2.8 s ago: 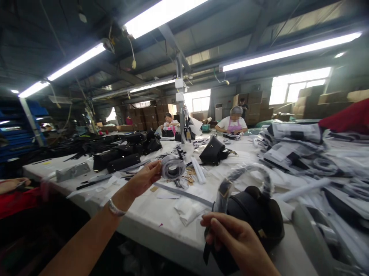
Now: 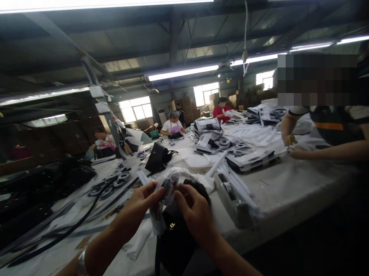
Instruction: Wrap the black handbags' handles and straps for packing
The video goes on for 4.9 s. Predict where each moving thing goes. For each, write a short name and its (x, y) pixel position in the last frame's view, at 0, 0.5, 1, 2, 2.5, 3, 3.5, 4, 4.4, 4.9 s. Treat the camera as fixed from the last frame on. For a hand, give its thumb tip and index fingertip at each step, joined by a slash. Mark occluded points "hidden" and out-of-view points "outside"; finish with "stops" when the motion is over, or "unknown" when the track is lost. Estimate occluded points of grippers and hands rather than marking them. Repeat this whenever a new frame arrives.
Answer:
black handbag with wrapped handle: (180, 234) (169, 219) (165, 203) (168, 216) (170, 220) (167, 223) (167, 227) (167, 231) (169, 234) (173, 237)
coiled strap in plastic wrap: (168, 189) (162, 184) (154, 179) (163, 174) (166, 177) (166, 177) (167, 178) (167, 181) (169, 183) (170, 186)
small brown and white paper strip: hidden hidden (181, 192) (178, 180) (174, 180) (164, 180) (155, 180) (154, 183) (179, 194) (167, 198)
left hand: (165, 187)/(170, 184) (159, 185)/(155, 180) (153, 180)/(149, 180) (160, 176)/(162, 176) (164, 179)/(166, 177) (166, 183)/(168, 178) (164, 184)/(150, 175) (166, 188)/(165, 181) (166, 191)/(165, 185) (170, 197)/(166, 193)
right hand: (179, 194)/(177, 192) (184, 198)/(184, 186) (182, 187)/(183, 185) (184, 180)/(185, 185) (171, 179)/(172, 185) (169, 180)/(163, 186) (166, 182)/(162, 182) (173, 181)/(164, 186) (178, 190)/(170, 187) (172, 198)/(169, 193)

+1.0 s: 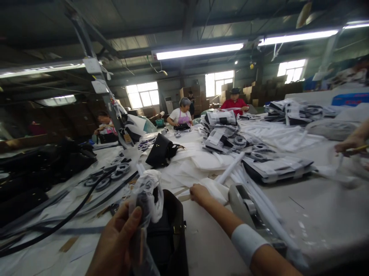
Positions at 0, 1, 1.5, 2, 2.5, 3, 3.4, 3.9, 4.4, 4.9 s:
black handbag with wrapped handle: (163, 238) outside outside outside outside outside outside outside outside outside
coiled strap in plastic wrap: (150, 196) (164, 196) (169, 203) (169, 211) (170, 206) (170, 219) (172, 221) (175, 227) (178, 231) (176, 242)
small brown and white paper strip: (184, 198) (186, 203) (180, 207) (165, 207) (149, 208) (147, 220) (191, 247) (167, 253) (169, 255) (156, 263)
left hand: (147, 205)/(143, 194) (159, 203)/(162, 196) (165, 215)/(168, 201) (169, 225)/(173, 207) (164, 222)/(145, 189) (168, 237)/(166, 210) (166, 244)/(165, 220) (174, 258)/(167, 237) (163, 274)/(162, 245) (157, 275)/(162, 258)
right hand: (187, 192)/(188, 189) (197, 207)/(197, 211) (177, 207)/(177, 213) (174, 228)/(162, 227) (168, 227)/(161, 213) (183, 228)/(163, 228) (189, 240)/(174, 225) (177, 265)/(172, 235) (169, 268)/(173, 245) (161, 274)/(167, 247)

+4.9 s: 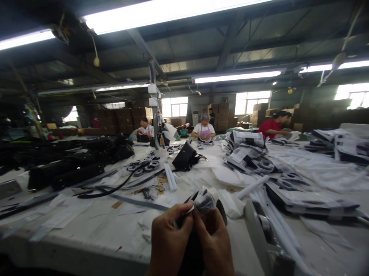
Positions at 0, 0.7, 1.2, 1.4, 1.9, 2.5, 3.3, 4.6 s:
black handbag with wrapped handle: (195, 245) (197, 252) (199, 254) (197, 243) (199, 244) (200, 243) (201, 246) (196, 254)
coiled strap in plastic wrap: (203, 202) (204, 204) (203, 202) (196, 197) (201, 198) (203, 199) (204, 200) (210, 212)
small brown and white paper strip: (191, 209) (193, 207) (198, 213) (190, 209) (195, 211) (195, 212) (199, 215) (201, 224)
piece of clear tape: hidden hidden hidden hidden (277, 236) (282, 253) (276, 265) (204, 226)
left hand: (192, 213)/(195, 206) (192, 224)/(197, 206) (203, 217)/(198, 205) (195, 213)/(188, 200) (197, 216)/(188, 200) (198, 218)/(189, 202) (202, 220)/(193, 205) (204, 231)/(201, 216)
right hand: (194, 212)/(195, 207) (197, 217)/(194, 213) (209, 218)/(207, 210) (264, 224)/(261, 221) (275, 233)/(271, 237) (296, 257)/(287, 254) outside (208, 229)/(200, 227)

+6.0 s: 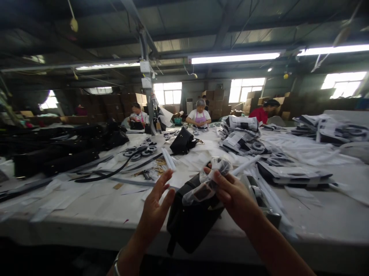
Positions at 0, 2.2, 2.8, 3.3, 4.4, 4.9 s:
black handbag with wrapped handle: (195, 213) (201, 199) (199, 202) (198, 200) (200, 200) (200, 195)
coiled strap in plastic wrap: (214, 175) (212, 154) stops
translucent plastic sleeve: hidden (147, 229) (150, 275) outside (180, 237) (179, 227)
left hand: (177, 193)/(173, 174) (165, 199)/(162, 190) (155, 261)/(151, 260) (155, 266)/(157, 266) (180, 217)/(179, 215) (177, 207)/(180, 206)
right hand: (215, 171)/(208, 170) (186, 237)/(186, 232) (172, 250)/(173, 264) (171, 250)/(170, 258) (188, 234)/(187, 229) (183, 215)/(183, 221)

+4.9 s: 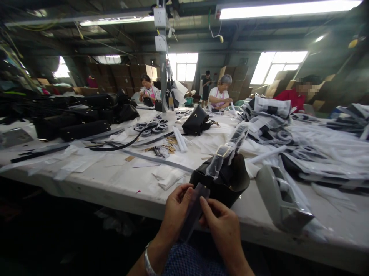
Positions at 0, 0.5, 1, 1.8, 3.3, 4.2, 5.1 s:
black handbag with wrapped handle: (220, 181) (218, 181) (219, 181) (220, 184) (219, 191) (219, 184) (220, 185)
translucent plastic sleeve: (195, 210) (196, 205) (200, 199) (195, 213) (202, 205) (201, 207) (205, 212)
piece of clear tape: hidden hidden hidden hidden (305, 219) (204, 201) (206, 208)
left hand: (193, 190)/(195, 188) (194, 202)/(197, 202) (194, 211)/(204, 202) (192, 206)/(194, 205) (207, 210)/(198, 205) (202, 211)/(202, 206) (207, 213)/(201, 221)
right hand: (200, 199)/(198, 204) (201, 197)/(200, 211) (204, 196)/(198, 210) (202, 199)/(199, 213) (313, 224)/(307, 222) (204, 201)/(205, 214) (206, 211)/(203, 212)

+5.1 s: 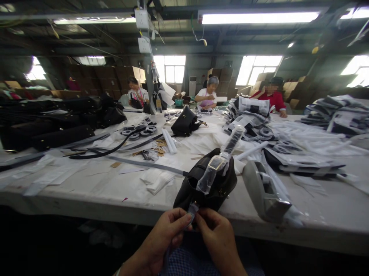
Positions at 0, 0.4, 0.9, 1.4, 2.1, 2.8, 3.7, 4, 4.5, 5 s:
black handbag with wrapped handle: (206, 184) (208, 184) (203, 185) (203, 186) (202, 191) hidden (210, 169) (212, 168) (215, 168) (217, 170)
coiled strap in plastic wrap: (234, 141) (242, 148) (231, 148) (233, 149) (228, 146) hidden (214, 144) stops
left hand: (193, 213)/(188, 222) (195, 217)/(191, 230) (189, 213)/(188, 224) (189, 213)/(190, 223) (197, 218)/(197, 228) (171, 167)/(167, 153) (194, 192)/(197, 202) (191, 195)/(195, 207) (149, 172)/(146, 173) (138, 168)/(140, 170)
right hand: (193, 211)/(191, 213) (189, 211)/(188, 218) (202, 211)/(185, 211) (195, 217)/(185, 215) (222, 157)/(222, 155) unknown

